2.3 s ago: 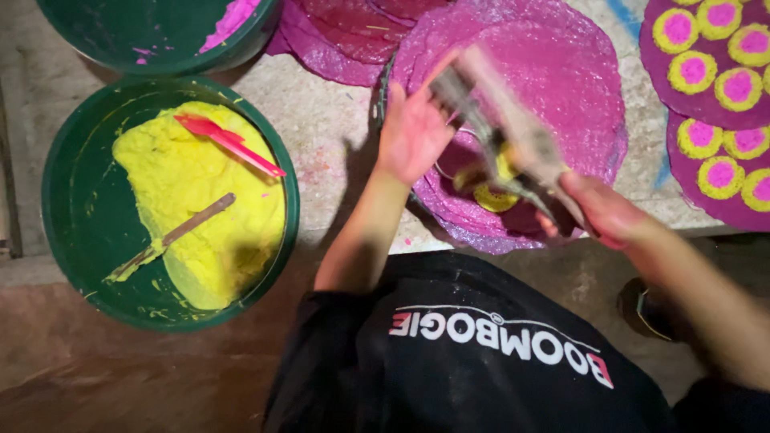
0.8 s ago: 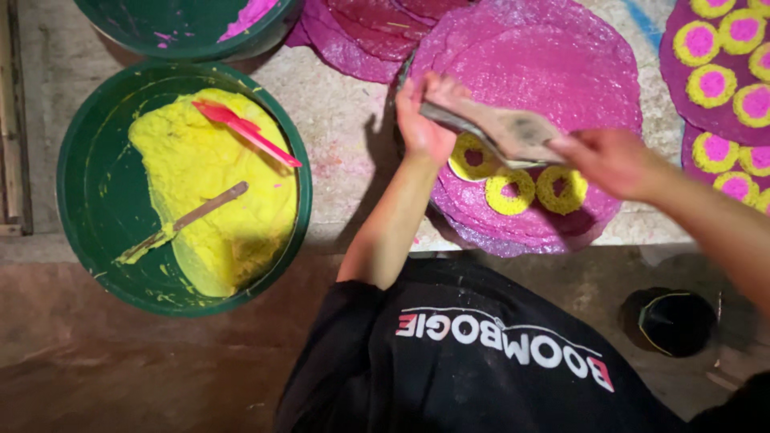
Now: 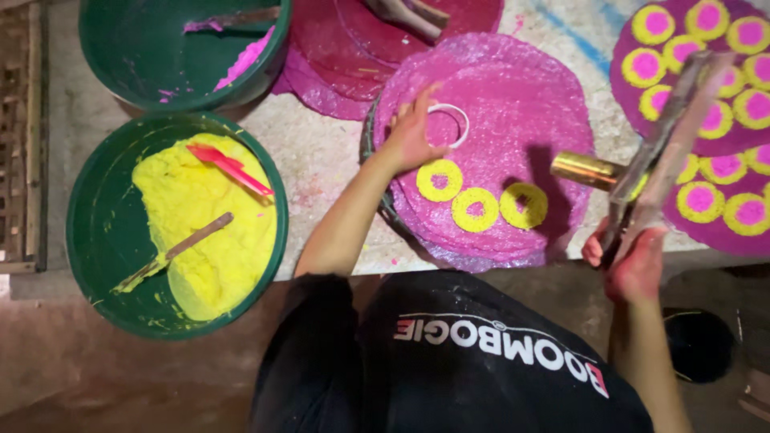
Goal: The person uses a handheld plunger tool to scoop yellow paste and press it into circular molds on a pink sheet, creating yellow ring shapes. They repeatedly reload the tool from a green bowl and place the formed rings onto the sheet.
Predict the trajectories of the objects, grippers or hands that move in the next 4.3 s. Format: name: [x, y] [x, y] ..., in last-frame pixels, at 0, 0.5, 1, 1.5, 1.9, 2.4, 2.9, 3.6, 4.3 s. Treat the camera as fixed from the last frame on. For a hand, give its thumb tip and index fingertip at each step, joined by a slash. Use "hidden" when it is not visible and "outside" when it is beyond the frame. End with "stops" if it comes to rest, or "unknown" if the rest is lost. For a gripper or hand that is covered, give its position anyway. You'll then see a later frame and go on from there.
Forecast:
wooden-handled dough press with brass barrel and plunger: [650, 168] [465, 298] [416, 429] [197, 319] [82, 361] [84, 365] [64, 360] [203, 286] [192, 298]
white ring mold: [445, 126] [429, 148] stops
wooden spatula with yellow paste: [178, 250] [178, 250] [178, 250] [178, 250] [243, 243] [226, 244] [319, 260] [282, 274] [230, 292]
left hand: [446, 156]/[434, 82] [486, 313]/[519, 267] [389, 429]/[400, 418] [190, 343]/[202, 323] [118, 348]/[69, 358] [113, 348]/[47, 362] [91, 341]/[15, 361] [241, 296]/[212, 265] [211, 313]/[178, 286]
right hand: [668, 229]/[603, 239] [558, 333]/[576, 267] outside/[511, 389] [142, 263]/[89, 280] [232, 252]/[220, 239] [213, 265]/[186, 277] [306, 293]/[262, 303] [229, 298]/[217, 286] [234, 315]/[208, 305]

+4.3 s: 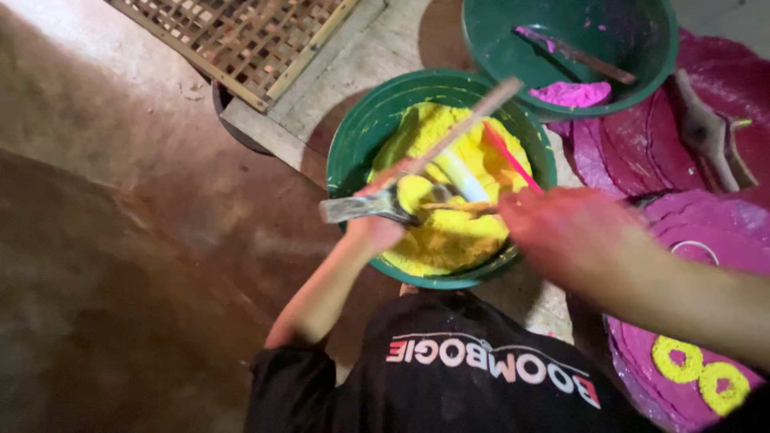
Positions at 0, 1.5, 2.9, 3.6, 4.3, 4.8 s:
wooden-handled dough press with brass barrel and plunger: [419, 186] [388, 127] [679, 314] [674, 315] [740, 355] [684, 341]
wooden spatula with yellow paste: [463, 208] [439, 189] [376, 164] stops
left hand: [420, 208]/[418, 170] [401, 139]/[377, 95] [602, 341]/[607, 327] [632, 341]/[653, 299] [668, 364]/[700, 349] [627, 354]/[665, 344]
right hand: [526, 228]/[509, 205] [471, 215]/[464, 191] outside outside outside [728, 362]/outside

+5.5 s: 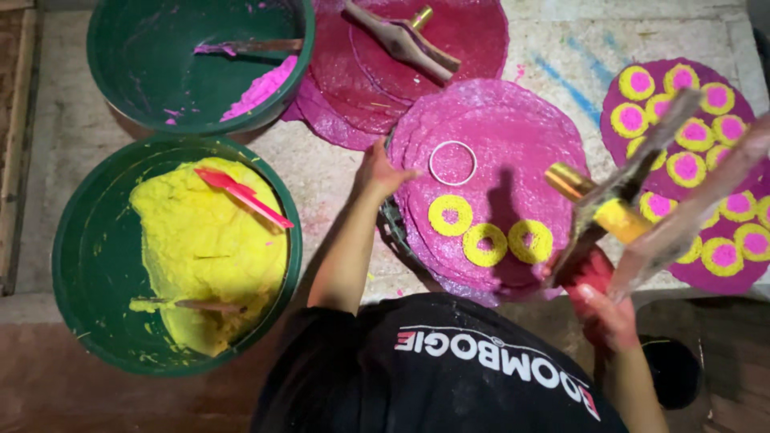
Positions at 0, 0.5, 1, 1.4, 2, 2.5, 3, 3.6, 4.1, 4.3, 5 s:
wooden-handled dough press with brass barrel and plunger: [626, 219] [610, 201] [583, 192] [452, 229] [440, 170] [450, 167] [440, 178] [587, 191] [634, 214] [627, 221] [587, 205]
white ring mold: [452, 162] [452, 162] [422, 185] [418, 192] [418, 192] [418, 192] [418, 192] [422, 193] [444, 145] [444, 145] [429, 173]
round tray stacked with pink sheets: [487, 186] [475, 178] [457, 162] [457, 162] [457, 162] [457, 162] [457, 162] [457, 162] [482, 180] [482, 181] [476, 173]
left hand: [419, 174]/[378, 135] [406, 205]/[362, 174] [419, 219]/[424, 210] [355, 147]/[404, 125] [343, 114]/[360, 116] [367, 111]/[382, 115] [352, 121]/[371, 126] [429, 228]/[431, 163] [409, 134]/[387, 100] [385, 169]/[374, 148] [422, 208]/[425, 196]
right hand: [582, 291]/[573, 246] [570, 274]/[558, 232] [553, 267]/[545, 224] [511, 244]/[472, 274] [479, 192]/[483, 228] [484, 188]/[493, 204] [476, 199]/[483, 223] [631, 243]/[575, 225] [664, 272]/[616, 270] [656, 279]/[609, 273] [619, 263]/[566, 240]

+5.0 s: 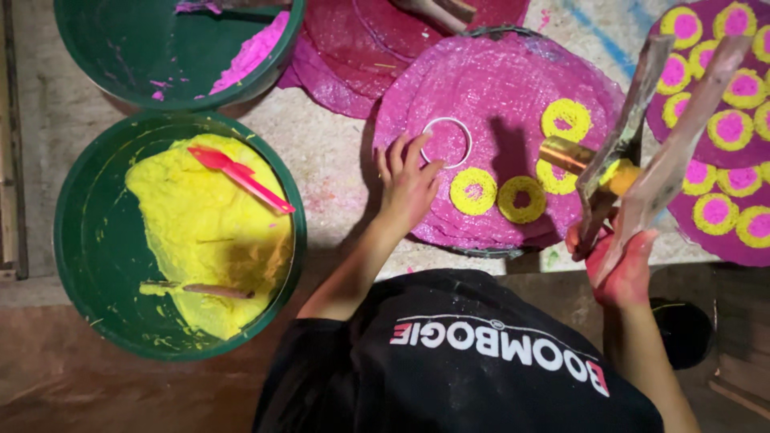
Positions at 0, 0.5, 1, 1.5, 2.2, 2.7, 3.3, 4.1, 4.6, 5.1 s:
wooden-handled dough press with brass barrel and plunger: [626, 174] [486, 175] [446, 126] [454, 115] [507, 95] [583, 141] [672, 182] [540, 348] outside [202, 393]
white ring mold: [445, 143] [436, 153] [436, 153] [436, 153] [436, 153] [443, 149] [511, 137] [524, 172] stops
left hand: [438, 181]/[441, 167] [385, 86]/[440, 73] [336, 67]/[363, 85] [355, 51]/[374, 73] [410, 63]/[431, 48] [445, 180]/[448, 111] [499, 168]/[521, 93] [544, 341]/[564, 323] [418, 418]/[426, 405] [244, 420]/[260, 391]
right hand: [660, 239]/[598, 212] [533, 188]/[516, 226] [479, 145]/[485, 164] [485, 136]/[495, 135] [552, 116]/[565, 129] [614, 192]/[562, 192] [690, 238]/[626, 219] [620, 381]/[633, 316] outside/[543, 394] [214, 308]/[162, 348]

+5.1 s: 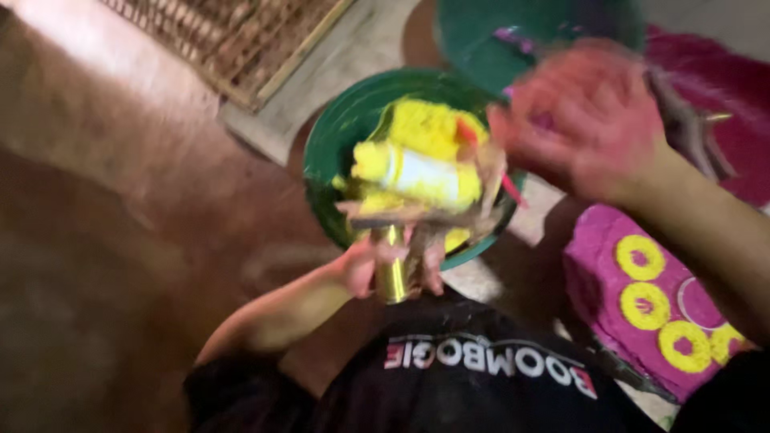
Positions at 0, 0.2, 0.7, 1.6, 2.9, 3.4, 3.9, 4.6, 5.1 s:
wooden-handled dough press with brass barrel and plunger: [403, 210] [321, 154] [307, 154] [380, 159] [412, 151] [368, 130] [386, 125] [430, 156] [554, 252]
wooden spatula with yellow paste: [366, 174] [366, 174] [386, 163] [461, 183] [479, 160] [460, 157] [461, 163] [405, 158] [369, 155]
left hand: [408, 253]/[430, 247] [353, 181]/[348, 173] [332, 156]/[301, 128] [393, 177]/[379, 121] [405, 175]/[395, 122] [391, 152]/[384, 115] [398, 141]/[382, 106] [423, 215]/[436, 185] [534, 210]/[539, 217]
right hand: [534, 153]/[519, 138] [416, 193]/[415, 159] [400, 172]/[398, 166] [512, 200]/[495, 193] [575, 193]/[544, 172] [519, 196]/[504, 173] [478, 191]/[471, 165] [493, 183]/[476, 131] [635, 296]/[674, 242]

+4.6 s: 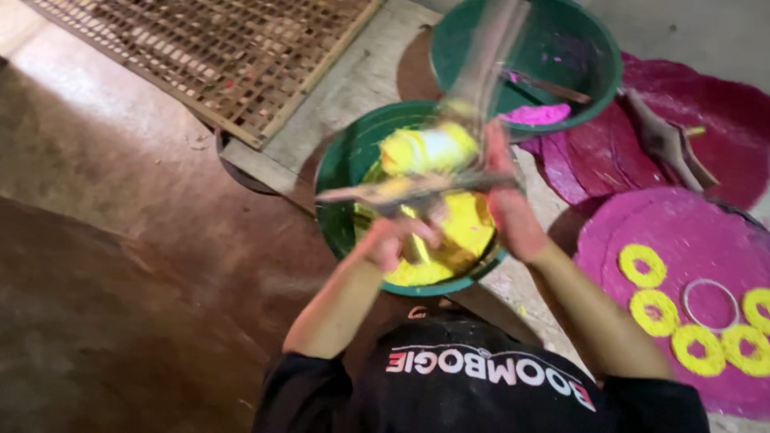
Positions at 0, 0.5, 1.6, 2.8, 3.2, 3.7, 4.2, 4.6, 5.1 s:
wooden-handled dough press with brass barrel and plunger: [427, 178] [559, 261] outside [712, 231] [734, 241] [707, 246] outside outside outside
white ring mold: [710, 304] [710, 304] [669, 245] [672, 241] [672, 241] [672, 241] [662, 255] [671, 214] [629, 213]
wooden spatula with yellow paste: [414, 171] [385, 165] stops
round tray stacked with pink sheets: [686, 295] [686, 295] [686, 295] [686, 295] [686, 295] [686, 295] [686, 295] [686, 295] [681, 250]
left hand: [427, 235]/[437, 204] [536, 220]/[542, 226] [619, 253]/[638, 249] [679, 141]/[687, 147] [706, 150]/[713, 161] [686, 156]/[693, 166] [634, 277]/[692, 232] [650, 238]/[701, 183] [564, 192]/[567, 180]
right hand: [490, 199]/[469, 149] [644, 300]/[674, 243] outside [744, 278]/[696, 316] [764, 281]/[734, 318] [731, 291]/[697, 329] outside outside outside

